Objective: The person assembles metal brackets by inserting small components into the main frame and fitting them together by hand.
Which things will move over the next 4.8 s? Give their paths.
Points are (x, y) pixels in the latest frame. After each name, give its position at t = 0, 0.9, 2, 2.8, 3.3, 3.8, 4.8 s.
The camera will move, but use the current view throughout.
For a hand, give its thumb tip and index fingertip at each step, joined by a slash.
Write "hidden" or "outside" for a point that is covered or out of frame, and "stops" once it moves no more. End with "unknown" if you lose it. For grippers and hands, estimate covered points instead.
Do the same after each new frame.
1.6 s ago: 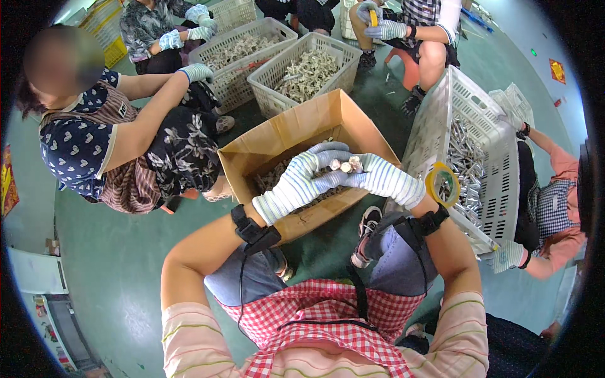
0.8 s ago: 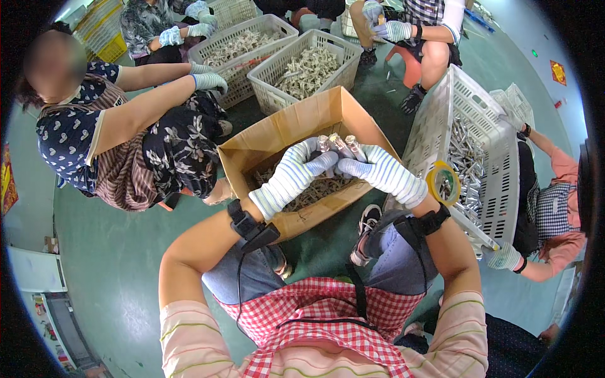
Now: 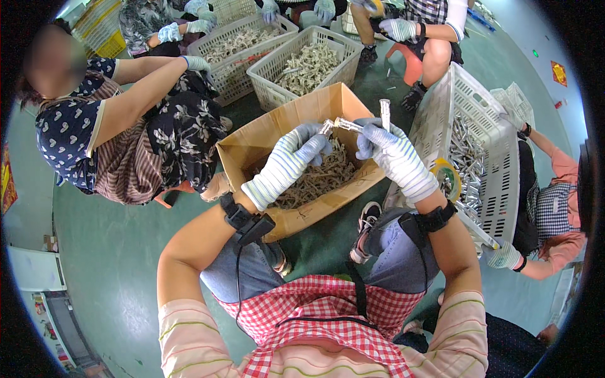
silver metal bracket piece: (324, 130) (325, 151) (325, 133) (321, 129) (323, 130) (324, 131) (327, 135)
silver metal bracket piece: (350, 126) (354, 130) (351, 132) (350, 129) (352, 128) (351, 129) (344, 140)
silver metal bracket piece: (386, 117) (388, 121) (386, 122) (388, 120) (389, 119) (388, 120) (372, 134)
left hand: (323, 135)/(328, 133) (322, 140)/(341, 145) (322, 139)/(326, 134) (316, 136)/(322, 126) (316, 138)/(319, 132) (316, 138)/(319, 133) (323, 142)/(330, 133)
right hand: (370, 124)/(358, 123) (375, 126)/(360, 126) (371, 130)/(358, 127) (372, 127)/(361, 124) (374, 125)/(362, 123) (373, 126)/(361, 124) (358, 148)/(347, 143)

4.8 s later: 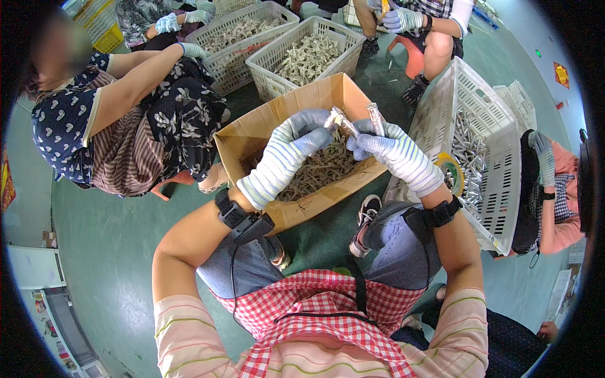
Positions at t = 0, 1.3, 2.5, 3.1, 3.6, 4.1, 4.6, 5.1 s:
silver metal bracket piece: (330, 120) (327, 131) (320, 134) (326, 140) (325, 135) (325, 132) (323, 127) (330, 135)
silver metal bracket piece: (377, 121) (375, 121) (388, 122) (377, 138) (394, 123) (392, 115) (375, 129) (369, 144)
left hand: (326, 127)/(332, 118) (331, 139)/(334, 129) (324, 144)/(322, 127) (323, 147)/(325, 130) (329, 145)/(329, 128) (330, 140)/(329, 125) (329, 138)/(329, 124) (333, 142)/(334, 127)
right hand: (362, 135)/(351, 130) (362, 138)/(347, 133) (370, 130)/(367, 119) (361, 141)/(361, 127) (370, 133)/(364, 120) (372, 128)/(359, 120) (365, 129)/(346, 134) (354, 143)/(353, 126)

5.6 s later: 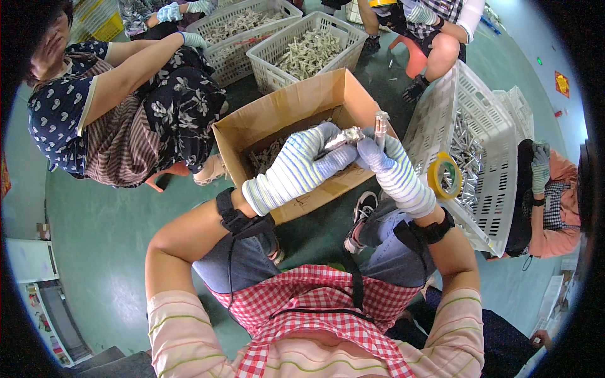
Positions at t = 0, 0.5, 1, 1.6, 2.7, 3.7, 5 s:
silver metal bracket piece: (336, 142) (336, 149) (337, 146) (338, 135) (327, 125) (304, 111) (273, 113)
silver metal bracket piece: (354, 135) (355, 145) (358, 143) (363, 135) (381, 129) (377, 108) (330, 118)
silver metal bracket piece: (380, 130) (373, 136) (376, 135) (384, 126) (397, 114) (403, 118) (396, 114)
left hand: (349, 152)/(346, 142) (352, 161)/(360, 159) (355, 153)/(359, 168) (355, 142)/(362, 150) (352, 135)/(339, 148) (330, 111)/(340, 109) (311, 116)/(316, 104)
right hand: (358, 141)/(351, 140) (361, 141)/(336, 157) (368, 143)/(333, 155) (374, 133)/(356, 153) (396, 125)/(363, 146) (373, 118)/(361, 102) (405, 120)/(401, 119)

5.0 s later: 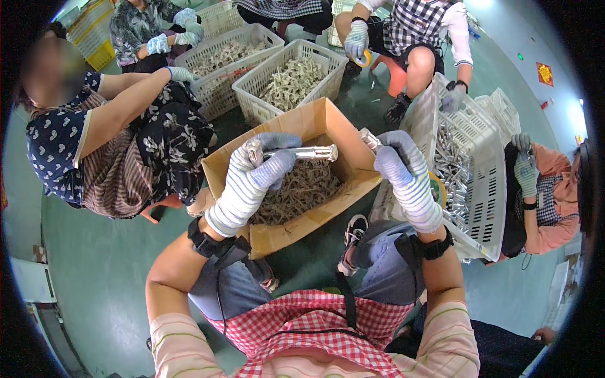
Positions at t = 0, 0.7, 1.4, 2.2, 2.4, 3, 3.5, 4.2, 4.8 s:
silver metal bracket piece: (254, 152) (261, 155) (274, 166) (294, 174) (307, 177) (311, 174) (309, 176) (309, 182) (308, 175)
silver metal bracket piece: (307, 153) (312, 155) (320, 161) (335, 168) (345, 168) (351, 167) (346, 177) (333, 191) (334, 181)
silver metal bracket piece: (372, 142) (366, 160) (351, 160) (362, 158) (364, 156) (367, 154) (367, 163) (365, 176) (366, 169)
left hand: (289, 153)/(294, 140) (295, 153)/(298, 142) (300, 164)/(306, 149) (323, 182)/(333, 174) (333, 186)/(342, 182) (341, 185)/(351, 182) (327, 190)/(349, 194) (311, 195)/(341, 209) (309, 190)/(340, 204)
right hand: (380, 148)/(376, 146) (365, 173)/(369, 149) (360, 167)/(358, 148) (359, 166)/(359, 148) (360, 164)/(354, 151) (371, 161)/(353, 162) (373, 159)/(348, 173) (380, 168)/(357, 180) (372, 162)/(354, 175)

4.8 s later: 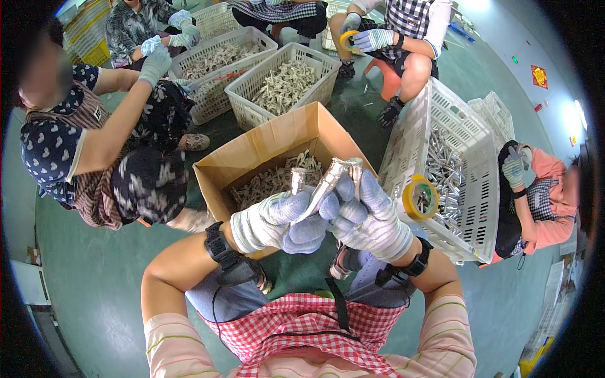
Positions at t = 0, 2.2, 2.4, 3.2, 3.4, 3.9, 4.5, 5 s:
silver metal bracket piece: (298, 182) (284, 138) (288, 139) (279, 138) (279, 137) (272, 139) (272, 140) (276, 142)
silver metal bracket piece: (323, 189) (307, 140) (309, 146) (300, 146) (302, 142) (293, 146) (294, 147) (298, 150)
silver metal bracket piece: (356, 176) hidden (365, 129) (361, 126) (359, 126) (347, 131) (347, 130) (354, 128)
left hand: (299, 198)/(330, 211) (307, 141)/(315, 149) (308, 145)/(313, 157) (299, 144)/(309, 158) (301, 143)/(310, 157) (295, 145)/(301, 158) (292, 147)/(303, 156) (298, 146)/(307, 158)

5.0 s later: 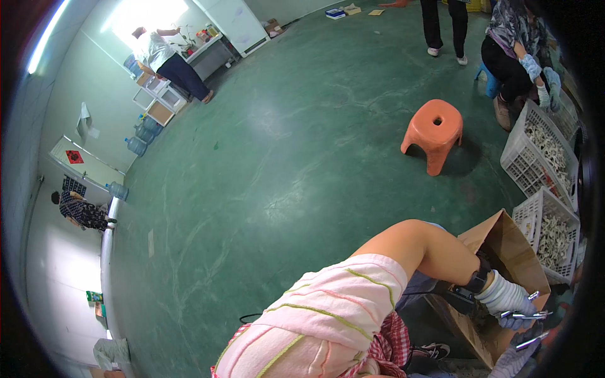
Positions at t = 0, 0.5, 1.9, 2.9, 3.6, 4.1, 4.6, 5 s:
silver metal bracket piece: (532, 296) (532, 297) (521, 294) (517, 299) (497, 321) (497, 320) (523, 304) (519, 308)
silver metal bracket piece: (527, 316) (526, 317) (522, 320) (522, 320) (513, 328) (513, 326) (522, 318) (522, 326)
silver metal bracket piece: (532, 340) (532, 341) (524, 340) (523, 335) (519, 338) (520, 339) (524, 336) (529, 327)
left hand: (530, 315)/(522, 324) (528, 318)/(520, 326) (521, 318)/(519, 317) (522, 315)/(515, 320) (519, 316)/(507, 337) (523, 312)/(515, 329) (528, 306)/(517, 327) (523, 318)/(526, 311)
right hand: (538, 335)/(539, 319) (537, 342)/(535, 331) (521, 343)/(533, 332) (515, 340)/(527, 329) (510, 340)/(518, 330) (511, 343)/(517, 332) (519, 337)/(519, 330) (530, 328)/(531, 308)

